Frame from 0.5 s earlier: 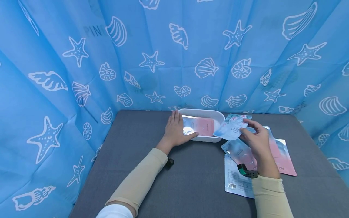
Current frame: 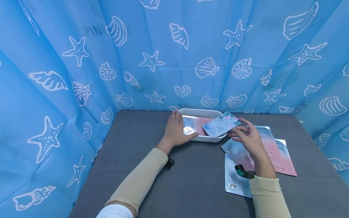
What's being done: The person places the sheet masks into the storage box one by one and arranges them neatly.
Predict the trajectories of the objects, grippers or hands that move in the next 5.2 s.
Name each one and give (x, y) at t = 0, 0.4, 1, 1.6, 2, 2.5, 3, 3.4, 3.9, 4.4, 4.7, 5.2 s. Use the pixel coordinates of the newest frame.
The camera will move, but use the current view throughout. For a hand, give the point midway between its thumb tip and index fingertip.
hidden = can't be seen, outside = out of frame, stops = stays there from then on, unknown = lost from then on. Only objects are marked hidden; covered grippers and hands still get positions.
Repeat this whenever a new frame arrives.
blue floral sheet mask packet: (221, 124) (214, 125) (211, 126) stops
right hand: (240, 122) (238, 125) (232, 129) (231, 130) (243, 129) (262, 131) (277, 134) (280, 138) (274, 140) (273, 143) (273, 143) (270, 143)

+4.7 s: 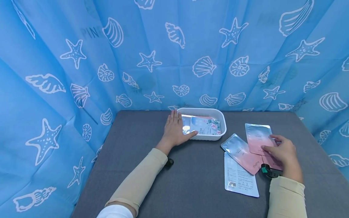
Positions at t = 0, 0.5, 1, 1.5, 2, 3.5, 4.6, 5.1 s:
pink and blue sheet mask packet: (260, 139) (257, 142) (252, 139) (254, 130) (248, 123) (218, 124) (216, 123) (213, 123)
right hand: (273, 141) (269, 141) (262, 136) (265, 128) (259, 121) (233, 127) (240, 126) (236, 127)

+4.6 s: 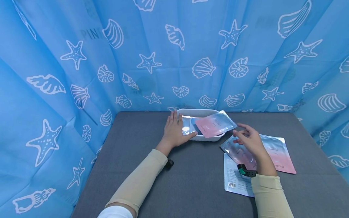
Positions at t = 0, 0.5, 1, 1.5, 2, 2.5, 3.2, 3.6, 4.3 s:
pink and blue sheet mask packet: (216, 124) (213, 124) (201, 126) stops
right hand: (239, 127) (235, 128) (229, 131) (236, 130) (243, 134) (241, 143) (239, 145) (238, 145) (235, 146)

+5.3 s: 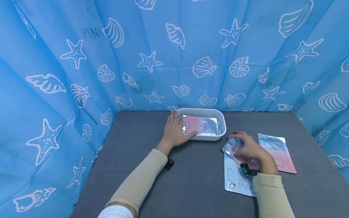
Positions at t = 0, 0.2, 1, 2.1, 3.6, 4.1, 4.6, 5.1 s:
pink and blue sheet mask packet: (242, 154) (241, 155) (240, 155) (237, 162) (244, 147) (247, 136) (240, 127) (238, 127)
right hand: (233, 146) (233, 147) (235, 147) (238, 143) (249, 133) (262, 121) stops

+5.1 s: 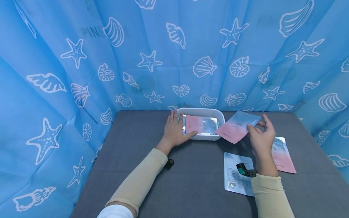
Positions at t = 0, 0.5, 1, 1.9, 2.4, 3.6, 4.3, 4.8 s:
pink and blue sheet mask packet: (238, 127) (235, 127) (213, 122) (200, 126) stops
pink and blue sheet mask packet: (281, 154) (281, 154) (281, 154) (281, 154) (281, 154) (271, 156) stops
right hand: (261, 119) (258, 122) (242, 124) (235, 127) (258, 129) (283, 145) (278, 146) (280, 147)

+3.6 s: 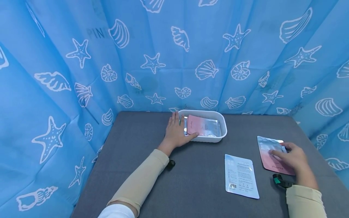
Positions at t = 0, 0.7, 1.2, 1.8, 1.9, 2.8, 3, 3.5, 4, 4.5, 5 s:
pink and blue sheet mask packet: (276, 156) (274, 156) (271, 157) (268, 155) (266, 154) (258, 135) (253, 133) (243, 129) (235, 126) (223, 126) (216, 125)
right hand: (282, 148) (278, 148) (279, 149) (278, 145) (279, 143) (276, 127) (271, 125) (261, 122) (252, 123) (243, 125) (237, 128)

